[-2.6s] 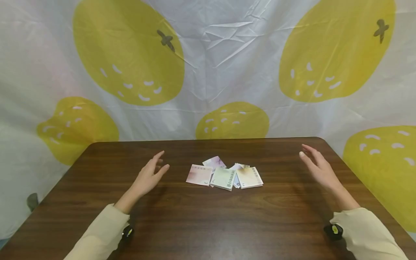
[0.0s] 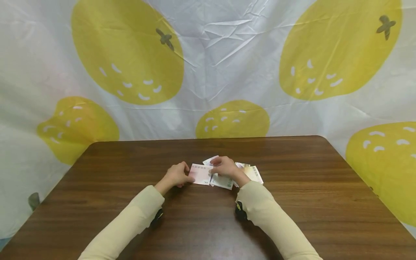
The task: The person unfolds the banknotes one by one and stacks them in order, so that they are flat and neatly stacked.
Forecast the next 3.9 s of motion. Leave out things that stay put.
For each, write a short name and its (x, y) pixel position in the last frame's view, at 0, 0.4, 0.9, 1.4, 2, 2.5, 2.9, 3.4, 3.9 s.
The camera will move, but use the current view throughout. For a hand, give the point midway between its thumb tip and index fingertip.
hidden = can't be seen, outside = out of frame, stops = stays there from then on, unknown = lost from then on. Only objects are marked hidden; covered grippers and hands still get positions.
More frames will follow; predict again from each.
pink 100 banknote: (201, 174) (202, 174) (202, 173) (200, 166) (203, 161) (215, 167) (220, 172) (225, 182) (227, 183)
left hand: (195, 173) (195, 174) (195, 174) (192, 166) (196, 161) (206, 165) (213, 163) (216, 170) (216, 168)
right hand: (212, 165) (212, 167) (213, 166) (212, 159) (218, 155) (228, 160) (232, 164) (234, 170) (238, 170)

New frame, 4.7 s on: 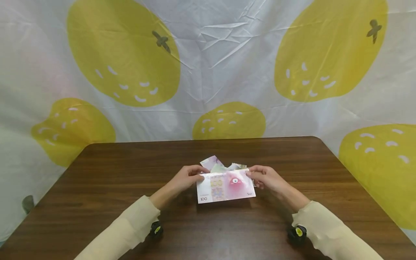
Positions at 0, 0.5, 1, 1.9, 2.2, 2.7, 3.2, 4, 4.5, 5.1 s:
pink 100 banknote: (226, 186) (228, 194) (230, 202) (229, 208) stops
left hand: (209, 173) (210, 181) (210, 188) (209, 194) (209, 194) (209, 188) (204, 173) (210, 168) (214, 169) (216, 171)
right hand: (247, 172) (248, 176) (250, 185) (248, 192) (249, 194) (247, 188) (246, 172) (237, 167) (232, 170) (233, 170)

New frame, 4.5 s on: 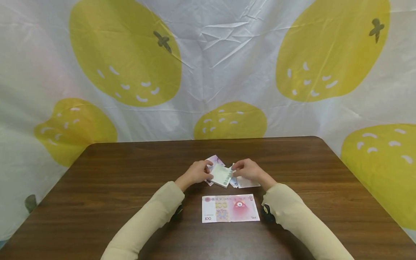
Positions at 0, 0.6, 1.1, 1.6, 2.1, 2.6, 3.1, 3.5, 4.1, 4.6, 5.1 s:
green 50 banknote: (221, 176) (220, 175) (219, 175) (220, 169) (222, 165) (229, 173) (227, 167) (228, 167) (230, 166) (223, 163) (221, 162)
left hand: (215, 168) (217, 170) (214, 169) (214, 165) (215, 161) (218, 167) (216, 163) (218, 162) (225, 168) (219, 170) (218, 165)
right hand: (233, 170) (234, 170) (232, 168) (231, 164) (233, 163) (234, 162) (239, 162) (240, 162) stops

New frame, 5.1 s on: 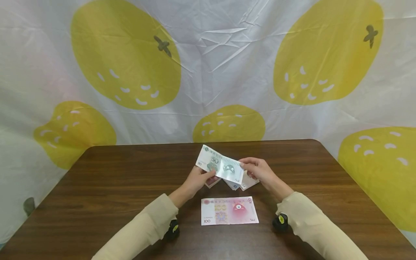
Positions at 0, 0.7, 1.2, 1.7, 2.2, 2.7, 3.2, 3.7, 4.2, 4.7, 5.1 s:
green 50 banknote: (220, 164) (226, 174) (229, 183) (230, 193) (231, 203) (231, 209) stops
left hand: (217, 167) (210, 161) (211, 171) (212, 181) (212, 192) (212, 197) (211, 197) (210, 198) (211, 197) (213, 185) (217, 180)
right hand: (241, 162) (245, 166) (248, 173) (248, 180) (248, 188) (247, 193) (247, 195) (247, 196) (247, 193) (250, 179) (255, 171)

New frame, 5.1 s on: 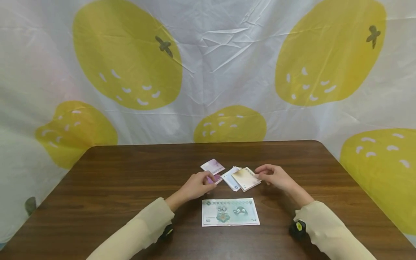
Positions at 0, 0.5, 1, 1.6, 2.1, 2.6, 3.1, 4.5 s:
tan 20 banknote: (246, 178) (246, 178) (246, 178) (245, 179) (244, 180) (244, 180) (241, 175) (234, 182)
left hand: (218, 181) (223, 177) (228, 174) (235, 174) (235, 177) (233, 175) (232, 174) (228, 170)
right hand: (256, 172) (260, 171) (257, 173) (255, 175) (254, 177) (254, 177) (254, 173) (246, 173)

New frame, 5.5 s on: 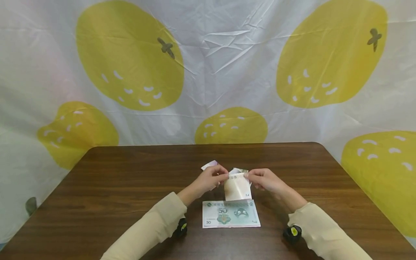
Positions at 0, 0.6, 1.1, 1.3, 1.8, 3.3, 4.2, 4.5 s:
tan 20 banknote: (237, 187) (239, 186) (232, 185) (232, 185) (232, 188) (231, 212) stops
left hand: (230, 173) (228, 172) (224, 170) (221, 171) (216, 175) (214, 196) stops
right hand: (246, 176) (248, 173) (250, 172) (250, 172) (251, 174) (249, 194) (249, 198) (249, 198)

